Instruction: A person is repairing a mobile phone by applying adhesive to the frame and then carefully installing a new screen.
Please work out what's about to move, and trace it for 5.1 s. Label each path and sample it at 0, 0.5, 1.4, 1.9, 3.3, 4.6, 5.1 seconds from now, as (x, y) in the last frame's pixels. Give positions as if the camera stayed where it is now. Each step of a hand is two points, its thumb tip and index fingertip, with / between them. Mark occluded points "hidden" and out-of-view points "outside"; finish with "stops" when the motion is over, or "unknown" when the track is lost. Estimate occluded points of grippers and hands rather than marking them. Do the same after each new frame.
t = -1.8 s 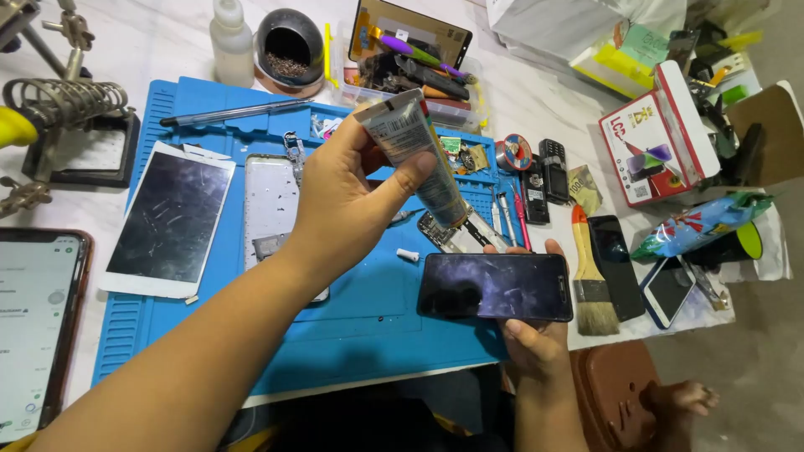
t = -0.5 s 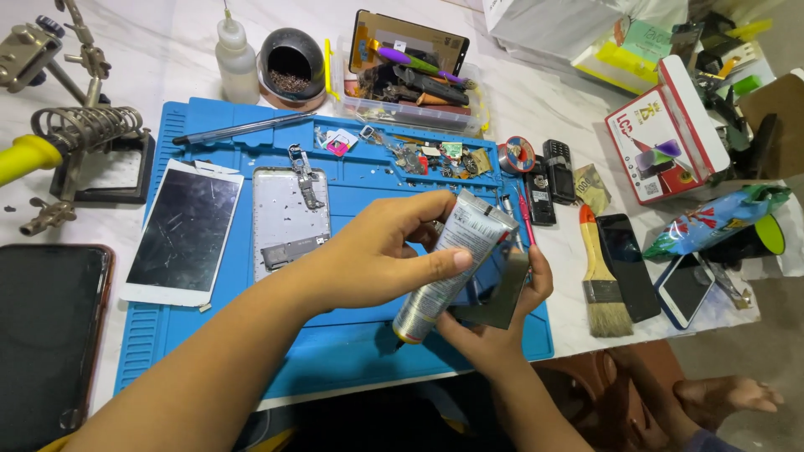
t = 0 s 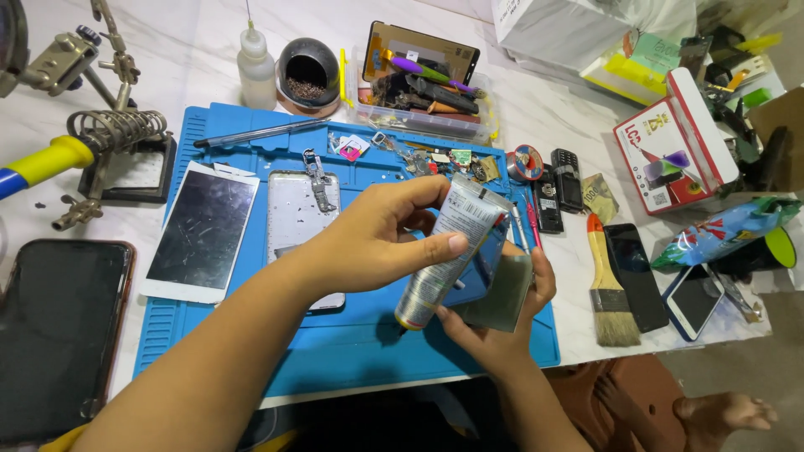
silver T-7000 adhesive tube: (451, 251) (424, 211) (411, 213) (402, 206) (406, 214) (407, 219) (385, 196)
black replacement screen with silver back: (495, 289) (459, 318) (426, 318) stops
left hand: (465, 242)/(457, 235) (423, 191)/(441, 146) (424, 206)/(402, 211) (413, 189)/(388, 199) (423, 203)/(402, 203) (417, 207)/(400, 208) (388, 184)/(397, 170)
right hand: (441, 311)/(535, 260) (460, 354)/(480, 284) (430, 358)/(438, 290) (434, 358)/(440, 286) (434, 356)/(443, 282) (434, 357)/(440, 283) (439, 360)/(448, 287)

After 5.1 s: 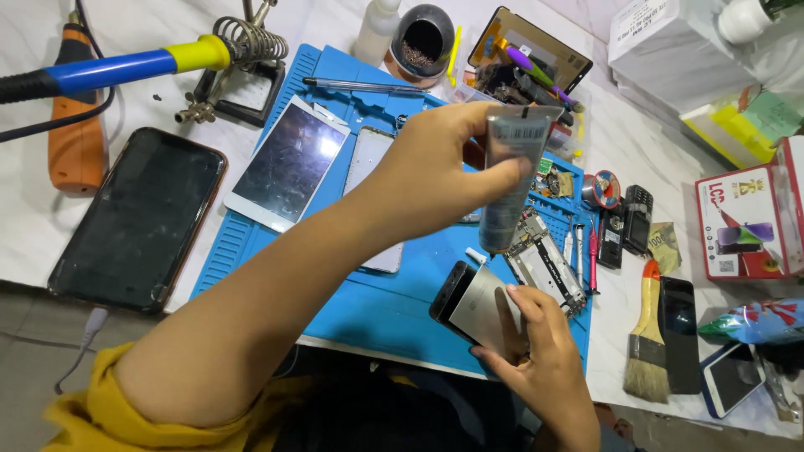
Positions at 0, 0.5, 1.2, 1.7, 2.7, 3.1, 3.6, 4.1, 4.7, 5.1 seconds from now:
silver T-7000 adhesive tube: (510, 176) (407, 283) (399, 279) (402, 279) (403, 283) (400, 285) (410, 291) (403, 284) (385, 268) (387, 268)
left hand: (520, 164)/(528, 154) (407, 299)/(412, 262) (408, 291)/(416, 259) (411, 289)/(418, 256) (409, 289)/(415, 260) (406, 291)/(413, 261) (411, 301)/(418, 271) (403, 287)/(410, 266) (380, 266)/(382, 257) (380, 268)/(385, 261)
right hand: (478, 353)/(510, 286) (479, 355)/(509, 290) (478, 354)/(507, 289) (480, 355)/(510, 290) (477, 354)/(509, 287) (476, 353)/(508, 287) (478, 352)/(509, 286) (475, 351)/(507, 287) (471, 352)/(493, 295) (470, 343)/(487, 297)

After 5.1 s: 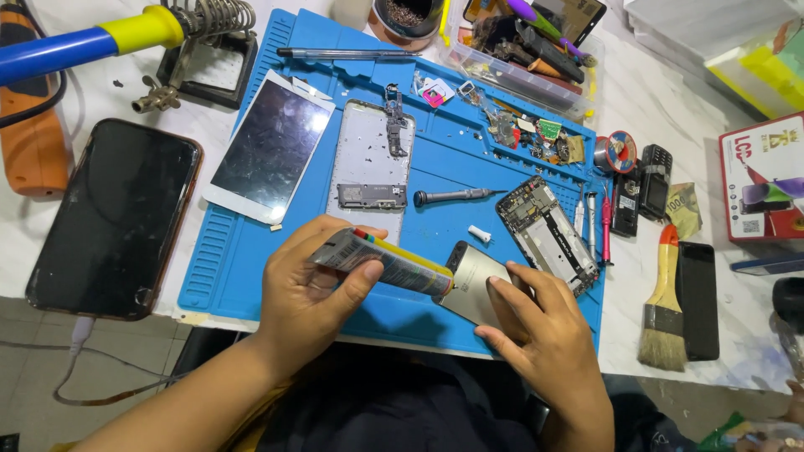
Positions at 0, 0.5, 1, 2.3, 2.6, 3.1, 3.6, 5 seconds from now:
silver T-7000 adhesive tube: (383, 262) (387, 262) (388, 262) (382, 251) (361, 227) (423, 234) (478, 73) (538, 145)
small white tube cap: (479, 234) (479, 234) (479, 234) (479, 234) (479, 234) (479, 234) (551, 189) (631, 197)
left hand: (375, 263)/(380, 253) (378, 263)/(383, 251) (379, 263)/(382, 254) (371, 253)/(373, 237) (332, 225)/(333, 203) (380, 224)/(385, 189) (447, 45)/(449, 37) (524, 129)/(513, 105)
right hand: (479, 328)/(495, 279) (480, 326)/(492, 285) (453, 329)/(462, 276) (469, 301)/(460, 292) (478, 312)/(464, 297) (521, 247)/(516, 232) (567, 187)/(555, 177) (691, 194)/(668, 188)

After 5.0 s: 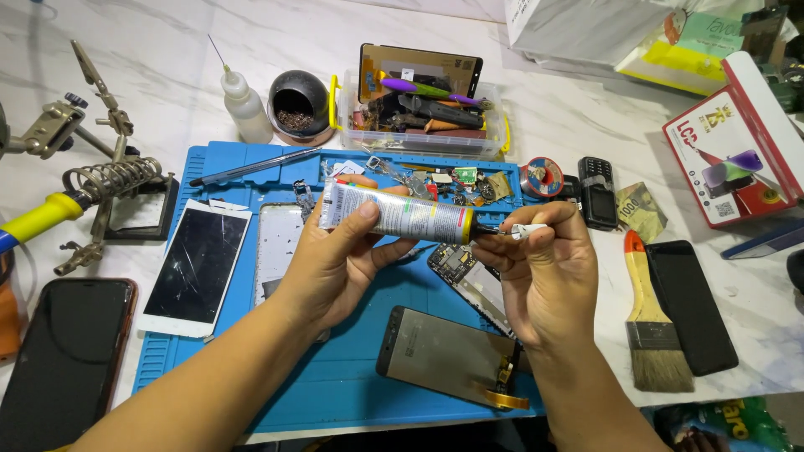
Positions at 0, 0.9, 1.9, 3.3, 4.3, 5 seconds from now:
silver T-7000 adhesive tube: (398, 215) (400, 220) (388, 218) (383, 246) (360, 240) (385, 199)
black replacement screen with silver back: (448, 357) (448, 357) (448, 357) (448, 357) (431, 333) (455, 292)
small white tube cap: (526, 231) (507, 239) (488, 229) hidden hidden hidden
left hand: (371, 208)/(370, 185) (378, 221)/(369, 187) (380, 221)/(368, 187) (380, 250)/(397, 234) (401, 261)/(412, 211) (434, 366)/(454, 227)
right hand: (549, 226)/(540, 221) (514, 243)/(527, 236) (500, 210)/(477, 241) (416, 284)/(423, 289) (428, 382)/(415, 316) (437, 355)/(504, 252)

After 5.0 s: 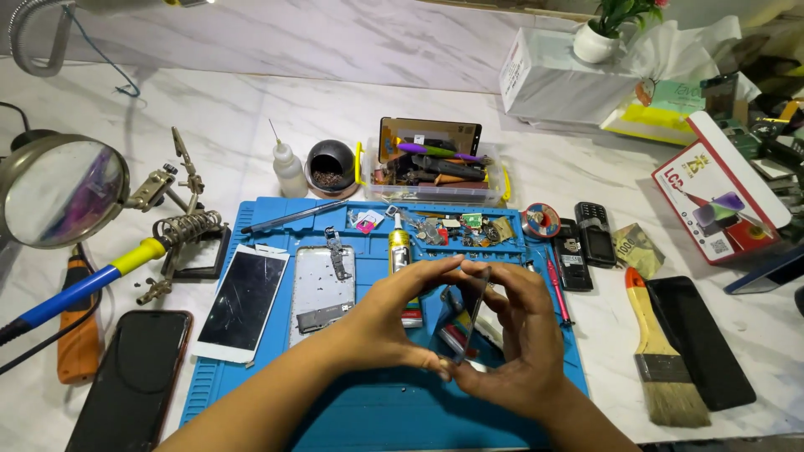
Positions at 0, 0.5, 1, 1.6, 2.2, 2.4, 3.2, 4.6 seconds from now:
black replacement screen with silver back: (462, 316) (463, 321) (451, 266) (447, 269) (462, 288) (454, 279) (435, 266) (453, 277)
left hand: (444, 374)/(457, 258) (445, 380)/(463, 266) (441, 292)/(424, 230) (431, 285)/(427, 236) (442, 297)/(452, 257) (457, 324)/(424, 233) (385, 248)/(387, 253) (446, 316)/(429, 300)
right hand: (447, 364)/(495, 273) (445, 366)/(494, 287) (486, 304)/(488, 257) (487, 281)/(491, 283) (500, 270)/(504, 272) (513, 266)/(517, 263) (468, 276)/(476, 274) (496, 278)/(471, 288)

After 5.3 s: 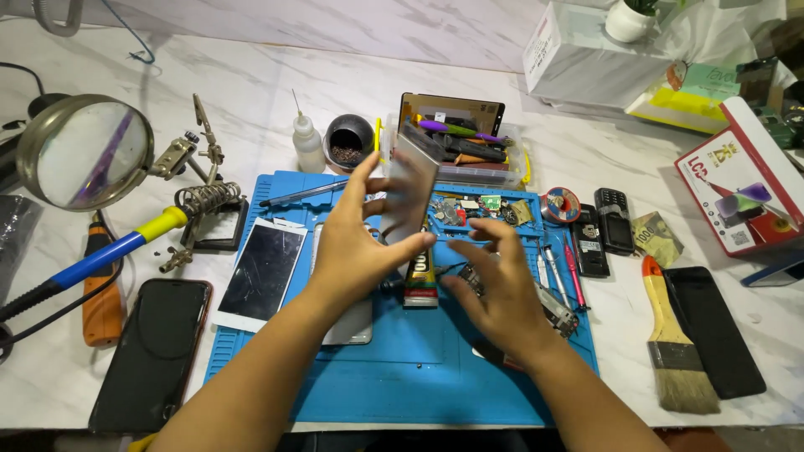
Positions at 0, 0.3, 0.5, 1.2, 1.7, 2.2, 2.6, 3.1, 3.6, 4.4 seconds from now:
silver T-7000 adhesive tube: (421, 272) (426, 264) (445, 242) (548, 230) (548, 219) (563, 219) (578, 235) (556, 279) (537, 288) (508, 300)
black replacement screen with silver back: (410, 188) (394, 193) (404, 210) (463, 302) (473, 297) (474, 299) (438, 249) (437, 245) (442, 244) (445, 244)
left hand: (431, 240)/(377, 153) (426, 238)/(365, 166) (438, 248)/(394, 181) (456, 355)/(474, 287) (476, 354)/(487, 279) (476, 360)/(484, 283) (466, 287)/(442, 234) (462, 281)/(426, 239) (466, 289)/(421, 243) (465, 290)/(420, 239)
right hand: (444, 278)/(450, 243) (399, 312)/(416, 293) (457, 272)/(454, 263) (562, 222)/(580, 215) (520, 247)/(529, 200) (528, 234)/(540, 201) (549, 249)/(551, 218) (508, 278)/(547, 256) (496, 280)/(540, 267) (482, 290)/(519, 282)

